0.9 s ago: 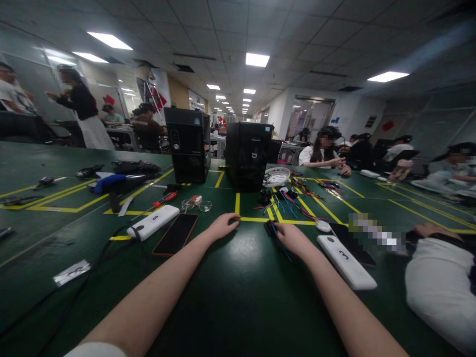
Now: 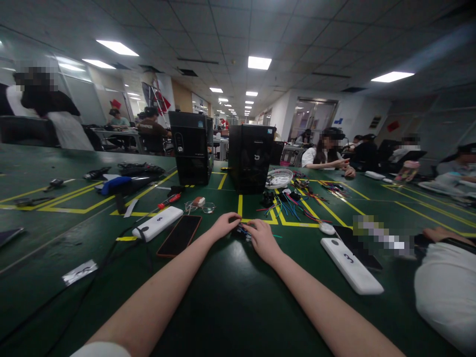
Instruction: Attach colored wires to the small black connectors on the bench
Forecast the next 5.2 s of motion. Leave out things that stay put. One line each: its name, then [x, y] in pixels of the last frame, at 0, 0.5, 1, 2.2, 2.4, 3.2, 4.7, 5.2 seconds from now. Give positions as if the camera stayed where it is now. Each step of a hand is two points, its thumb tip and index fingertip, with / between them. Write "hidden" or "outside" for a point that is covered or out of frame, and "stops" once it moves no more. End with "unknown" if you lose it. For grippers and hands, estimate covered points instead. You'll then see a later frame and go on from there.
left hand: [241, 220]/[243, 219] [242, 220]/[244, 224] [241, 236]/[246, 225] [244, 236]/[247, 225] stops
right hand: [252, 234]/[242, 226] [246, 232]/[239, 228] [243, 231]/[239, 229] [247, 232]/[244, 228] [247, 230]/[244, 229] [248, 231]/[245, 229] [242, 240]/[240, 239] [246, 223]/[245, 221]

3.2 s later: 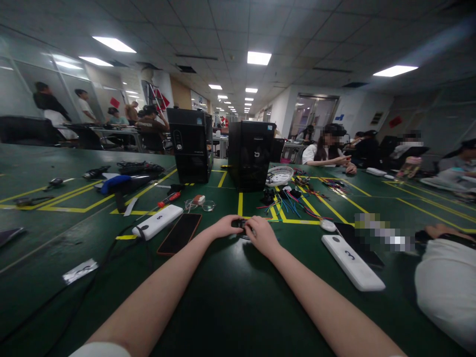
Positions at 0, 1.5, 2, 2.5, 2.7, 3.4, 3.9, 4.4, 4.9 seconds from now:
right hand: [247, 229]/[245, 227] [241, 238]/[239, 236] [245, 220]/[244, 219] [245, 221]/[243, 221] [246, 221]/[244, 220] [247, 221]/[244, 220] [247, 221]/[245, 219] [247, 221]/[244, 220] [250, 218]/[247, 217]

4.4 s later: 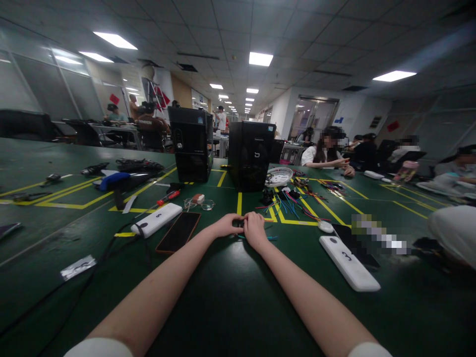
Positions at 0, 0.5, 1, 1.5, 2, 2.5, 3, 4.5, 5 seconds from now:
small black connector: [238, 223] [238, 223] [237, 222] [240, 223] [240, 224] [242, 224] [243, 225] [305, 229] [305, 229]
right hand: [247, 220]/[244, 220] [250, 218]/[247, 217] [242, 229]/[238, 228] [245, 240]/[235, 235] [246, 242]/[242, 236] [250, 241]/[247, 238] [251, 242]/[246, 238] [313, 217]/[314, 221] [309, 222]/[306, 219]

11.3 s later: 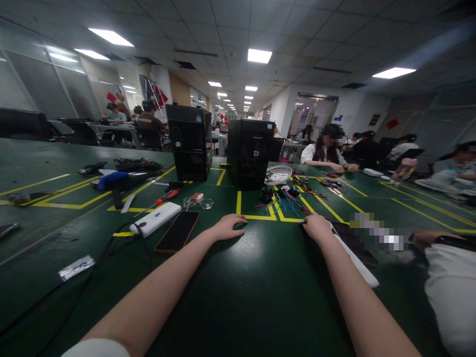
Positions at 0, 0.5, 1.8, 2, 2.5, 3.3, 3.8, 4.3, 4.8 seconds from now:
small black connector: [305, 227] [261, 227] [241, 222] [240, 223] [244, 225] [242, 224] stops
red wire: hidden [293, 239] [273, 230] [270, 228] hidden hidden hidden hidden hidden
green wire: hidden [299, 246] [275, 232] [274, 231] [276, 231] stops
left hand: [245, 232]/[248, 223] [244, 224]/[247, 220] [239, 215]/[242, 218] [237, 214]/[242, 216] [240, 217]/[245, 213] [240, 219]/[246, 218] [243, 230]/[245, 220] stops
right hand: [305, 224]/[304, 225] [260, 233]/[259, 218] [244, 225]/[241, 215] [244, 228]/[239, 220] [244, 229]/[242, 221] [247, 226]/[243, 222] stops

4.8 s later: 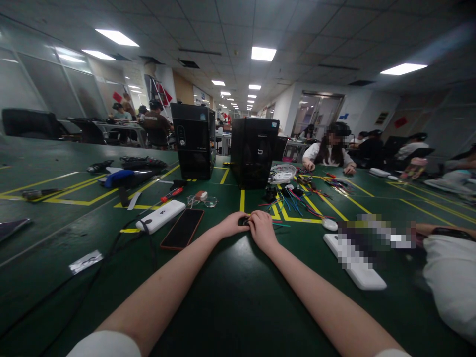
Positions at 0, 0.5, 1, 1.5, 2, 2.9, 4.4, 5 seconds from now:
right hand: [252, 222]/[249, 222] [258, 217]/[255, 217] [253, 223]/[251, 221] [256, 221]/[255, 222] [261, 216]/[259, 218] [251, 219]/[251, 218] [246, 241]/[244, 236] [252, 238]/[248, 237]

